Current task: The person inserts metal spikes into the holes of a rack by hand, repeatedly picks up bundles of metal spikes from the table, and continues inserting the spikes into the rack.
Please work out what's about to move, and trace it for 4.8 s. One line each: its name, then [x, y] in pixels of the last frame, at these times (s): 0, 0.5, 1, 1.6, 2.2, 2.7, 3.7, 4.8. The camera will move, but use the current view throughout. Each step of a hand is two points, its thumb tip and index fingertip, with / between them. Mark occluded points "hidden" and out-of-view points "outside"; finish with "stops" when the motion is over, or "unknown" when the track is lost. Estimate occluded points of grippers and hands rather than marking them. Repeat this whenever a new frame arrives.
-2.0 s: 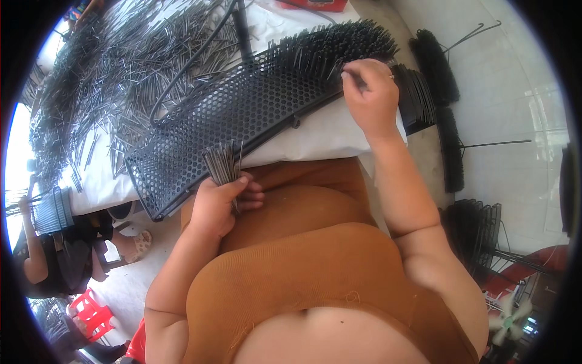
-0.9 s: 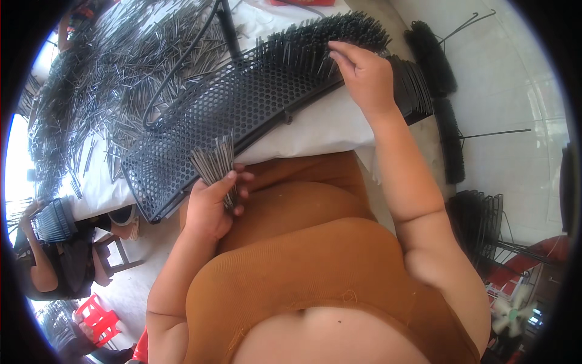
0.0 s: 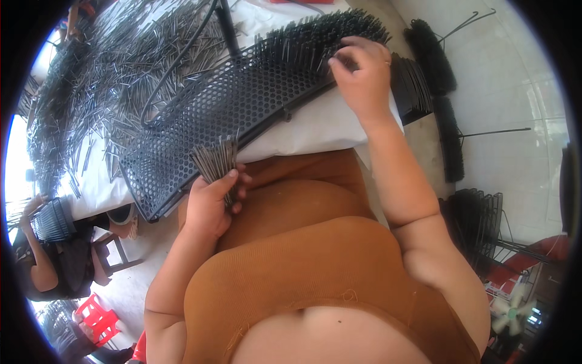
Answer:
small bunch of metal spikes: hidden hidden hidden hidden [245, 151] [249, 142] [279, 54] [268, 56]
left hand: [233, 171]/[239, 167] [235, 173]/[241, 169] [235, 174]/[244, 170] [234, 176]/[245, 165] [240, 180]/[251, 171] [238, 180]/[247, 172] stops
right hand: [335, 60]/[340, 56] [253, 31]/[259, 21] [253, 37]/[250, 30] [234, 150]/[223, 129] [235, 159]/[227, 142] [247, 120]/[236, 114] [290, 51]/[285, 41] [274, 60]/[264, 51]

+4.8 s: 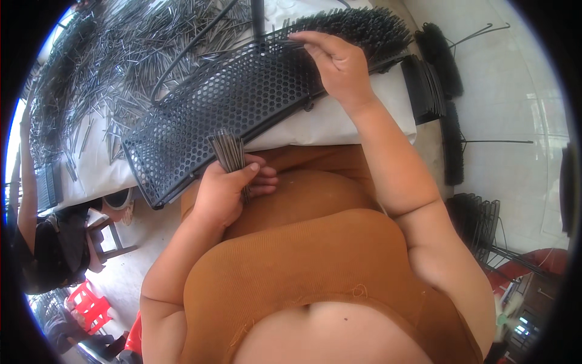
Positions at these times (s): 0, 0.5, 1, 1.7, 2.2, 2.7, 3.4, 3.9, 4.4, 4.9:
small bunch of metal spikes: [300, 42] [286, 35] hidden hidden hidden hidden hidden hidden hidden hidden
small bunch of metal spikes: hidden hidden hidden hidden hidden [267, 144] [355, 62] [352, 61] [346, 59] [337, 57]
left hand: [254, 164]/[261, 162] [254, 164]/[261, 162] [256, 164]/[262, 163] [255, 164]/[261, 162] [257, 160]/[267, 160] [261, 168]/[274, 163] [248, 157]/[254, 155] stops
right hand: [306, 46]/[296, 37] [286, 32]/[278, 20] [287, 14]/[279, 9] [306, 22]/[302, 11] [260, 134]/[250, 118] [262, 140]/[251, 122] [374, 59]/[372, 49] [368, 57]/[365, 48] [359, 56]/[357, 45] [345, 53]/[342, 43]

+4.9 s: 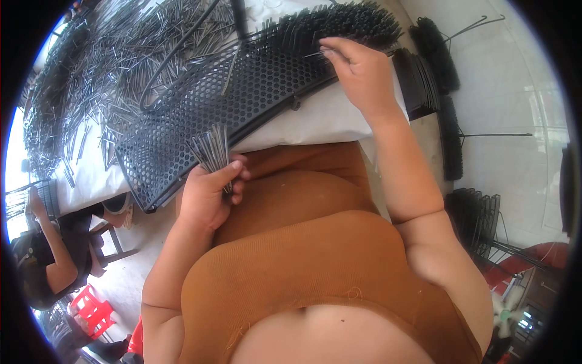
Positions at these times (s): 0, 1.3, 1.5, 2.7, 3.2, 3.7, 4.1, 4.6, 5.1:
bundle of metal spikes: [214, 153] [214, 152] [215, 153] [216, 158] [218, 158] [221, 156] [226, 154] [224, 162] [223, 160]
small bunch of metal spikes: hidden hidden hidden hidden hidden hidden hidden [240, 135] [289, 55]
left hand: [237, 163]/[240, 160] [232, 160]/[239, 160] [231, 160]/[239, 160] [233, 166]/[240, 162] [236, 168]/[242, 164] [231, 162]/[244, 161] [238, 163]/[251, 165] stops
right hand: [328, 49]/[325, 39] [322, 37]/[318, 21] [323, 42]/[315, 28] [264, 103]/[253, 101] [258, 17]/[262, 12] [254, 17]/[254, 8] [229, 157]/[211, 122] [236, 132]/[227, 121] [309, 46]/[303, 37]

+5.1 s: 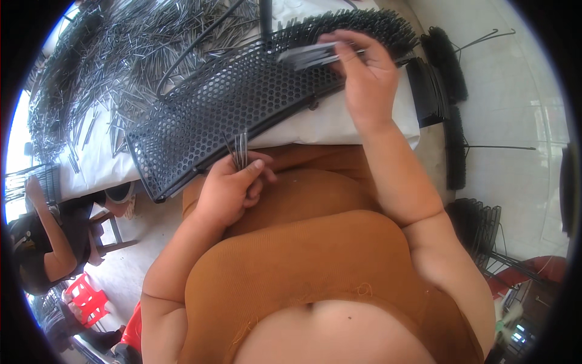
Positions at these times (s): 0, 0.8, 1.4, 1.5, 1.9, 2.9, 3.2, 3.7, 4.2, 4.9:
small bunch of metal spikes: [314, 56] [323, 43] [317, 47] [318, 47] [312, 45] [299, 37] hidden hidden hidden hidden
right hand: [335, 49]/[329, 39] [340, 39]/[340, 30] [333, 45]/[331, 34] [333, 44]/[332, 34] [328, 39]/[325, 29] [298, 25]/[296, 13] [305, 29]/[303, 20] [310, 32]/[304, 19] [277, 41]/[268, 29] [283, 69]/[279, 52]

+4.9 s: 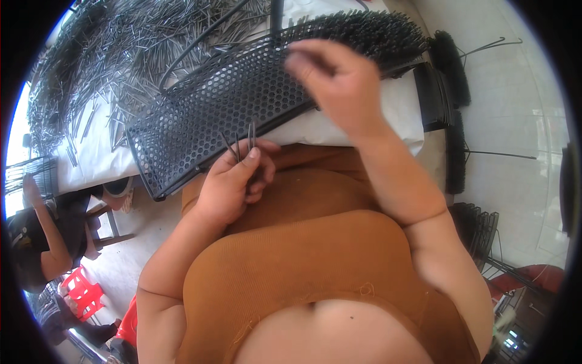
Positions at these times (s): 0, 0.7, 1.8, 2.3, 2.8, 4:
bundle of metal spikes: [244, 149] [271, 140] [365, 60] [354, 64] [348, 41] hidden
left hand: [258, 150]/[273, 152] [271, 163]/[277, 160] [280, 176]/[278, 162] [280, 179]/[278, 164] [279, 179]/[277, 161] [276, 178]/[274, 166]
right hand: [294, 68]/[291, 50] [270, 131]/[262, 114] [380, 52]/[382, 47] [368, 68]/[366, 58] [347, 42]/[344, 26] [362, 58]/[359, 47]

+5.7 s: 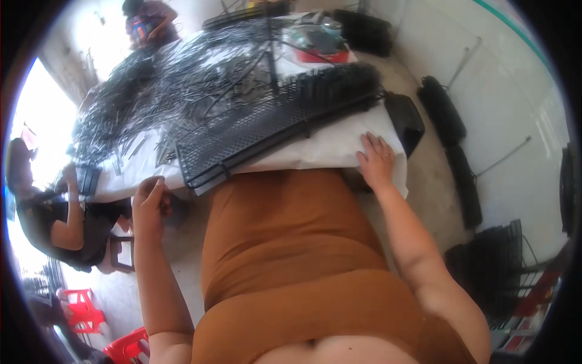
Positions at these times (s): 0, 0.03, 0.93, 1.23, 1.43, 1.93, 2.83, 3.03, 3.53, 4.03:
thick bundle of metal spikes: hidden hidden hidden hidden hidden hidden [136, 119] [142, 131] [143, 135] [161, 127]
left hand: [160, 181]/[163, 180] [159, 177]/[162, 176] [230, 104]/[198, 102] [232, 113]/[201, 96] [217, 110]/[195, 93] [178, 101]/[194, 82] [149, 120]/[138, 120] [148, 130]/[140, 131] [153, 135]/[146, 133] [170, 125]/[167, 124]
right hand: [359, 151]/[364, 134] [361, 153]/[365, 136] [371, 162]/[378, 148] [371, 164]/[379, 149] [371, 165]/[379, 150] [371, 166]/[379, 150] [371, 162]/[381, 148] [373, 161]/[381, 147] [374, 162]/[381, 148] [350, 105]/[344, 88]

